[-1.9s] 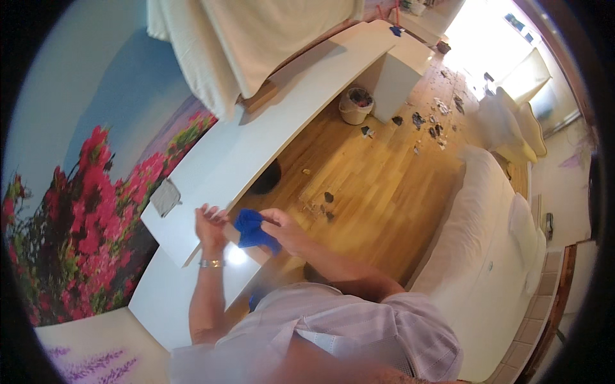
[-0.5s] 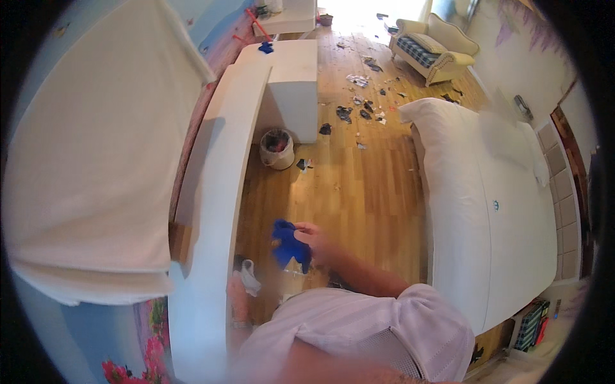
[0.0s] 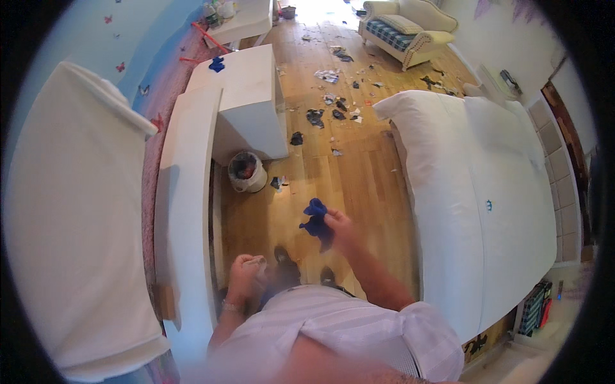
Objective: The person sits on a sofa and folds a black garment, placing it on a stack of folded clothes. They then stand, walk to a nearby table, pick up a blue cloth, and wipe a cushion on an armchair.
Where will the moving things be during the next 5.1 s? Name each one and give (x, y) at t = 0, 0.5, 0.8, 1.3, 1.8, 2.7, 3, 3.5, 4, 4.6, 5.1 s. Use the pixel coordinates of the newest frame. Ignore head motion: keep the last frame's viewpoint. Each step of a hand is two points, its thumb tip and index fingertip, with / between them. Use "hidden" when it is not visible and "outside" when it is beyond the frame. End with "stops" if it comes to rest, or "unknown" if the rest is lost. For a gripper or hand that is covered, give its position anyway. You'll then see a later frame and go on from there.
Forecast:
blue cloth: (317, 224) (320, 151) (328, 123) (345, 72) (359, 46) (382, 24) (394, 28) (407, 23) (425, 24) (440, 24) (444, 28)
light gray rag: (260, 272) (265, 166) (303, 128) (338, 78) (341, 45) (376, 22) (382, 26) (399, 22) (417, 24) (436, 27) (451, 40)
left hand: (259, 262)/(258, 255) (272, 155)/(277, 156) (315, 120)/(320, 117) (338, 73)/(339, 77) (345, 41)/(347, 43) (376, 17)/(379, 20) (386, 21)/(387, 24) (405, 18)/(407, 21) (419, 18)/(420, 20) (435, 21)/(437, 23) (440, 24)/(440, 26)
right hand: (325, 216)/(320, 209) (332, 142)/(328, 139) (341, 112)/(333, 112) (346, 68)/(347, 68) (370, 47)/(367, 49) (385, 26)/(381, 30) (400, 29)/(397, 32) (413, 24)/(411, 26) (432, 29)/(434, 32) (439, 21)/(440, 21) (457, 37)/(455, 38)

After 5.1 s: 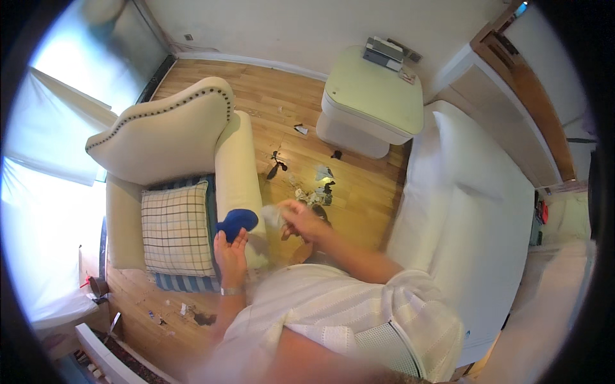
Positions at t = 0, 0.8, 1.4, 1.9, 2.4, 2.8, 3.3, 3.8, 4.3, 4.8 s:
blue cloth: (236, 224) (253, 210) (231, 242) (197, 184) (228, 184) (226, 172) (226, 164) (230, 224) (238, 258) (236, 198)
light gray rag: (273, 216) (352, 91) stops
left hand: (221, 232)/(226, 229) (233, 211)/(236, 207) (230, 260)/(235, 263) (199, 205)/(192, 204) (237, 201)/(228, 196) (229, 180)/(219, 178) (225, 168)/(219, 168) (228, 231)/(224, 230) (246, 266)/(232, 264) (248, 202)/(231, 196)
right hand: (282, 211)/(278, 208) (252, 192)/(251, 193) (230, 227)/(233, 225) (219, 169)/(215, 167) (261, 185)/(246, 176) (245, 182)/(229, 174) (236, 170)/(222, 161) (238, 232)/(223, 225) (261, 266)/(242, 264) (263, 195)/(248, 193)

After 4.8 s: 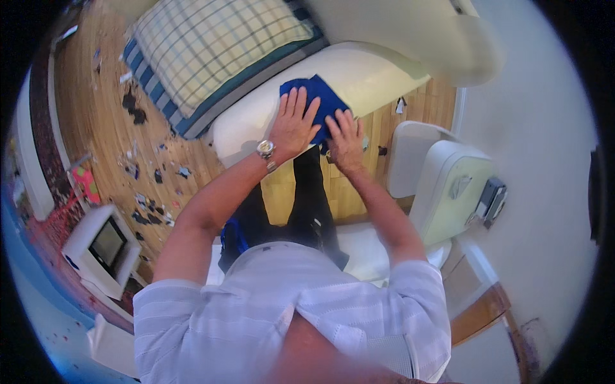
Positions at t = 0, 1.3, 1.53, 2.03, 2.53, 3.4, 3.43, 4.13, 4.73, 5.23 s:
blue cloth: (315, 103) (291, 116) (257, 141) (234, 156) (267, 120) (297, 98) (294, 98) (240, 128) (483, 12) (462, 4)
left hand: (317, 127)/(317, 100) (275, 120)/(271, 91) (243, 146)/(240, 118) (227, 165)/(223, 145) (264, 129)/(257, 105) (289, 115)/(283, 95) (290, 116)/(281, 95) (235, 138)/(230, 132) (474, 32)/(477, 5) (469, 42)/(480, 35)
right hand: (333, 137)/(329, 119) (279, 136)/(298, 124) (247, 164)/(262, 151) (246, 182)/(248, 171) (285, 138)/(286, 126) (316, 108)/(313, 91) (315, 107)/(312, 90) (252, 132)/(251, 122) (492, 33)/(504, 19) (468, 36)/(474, 22)

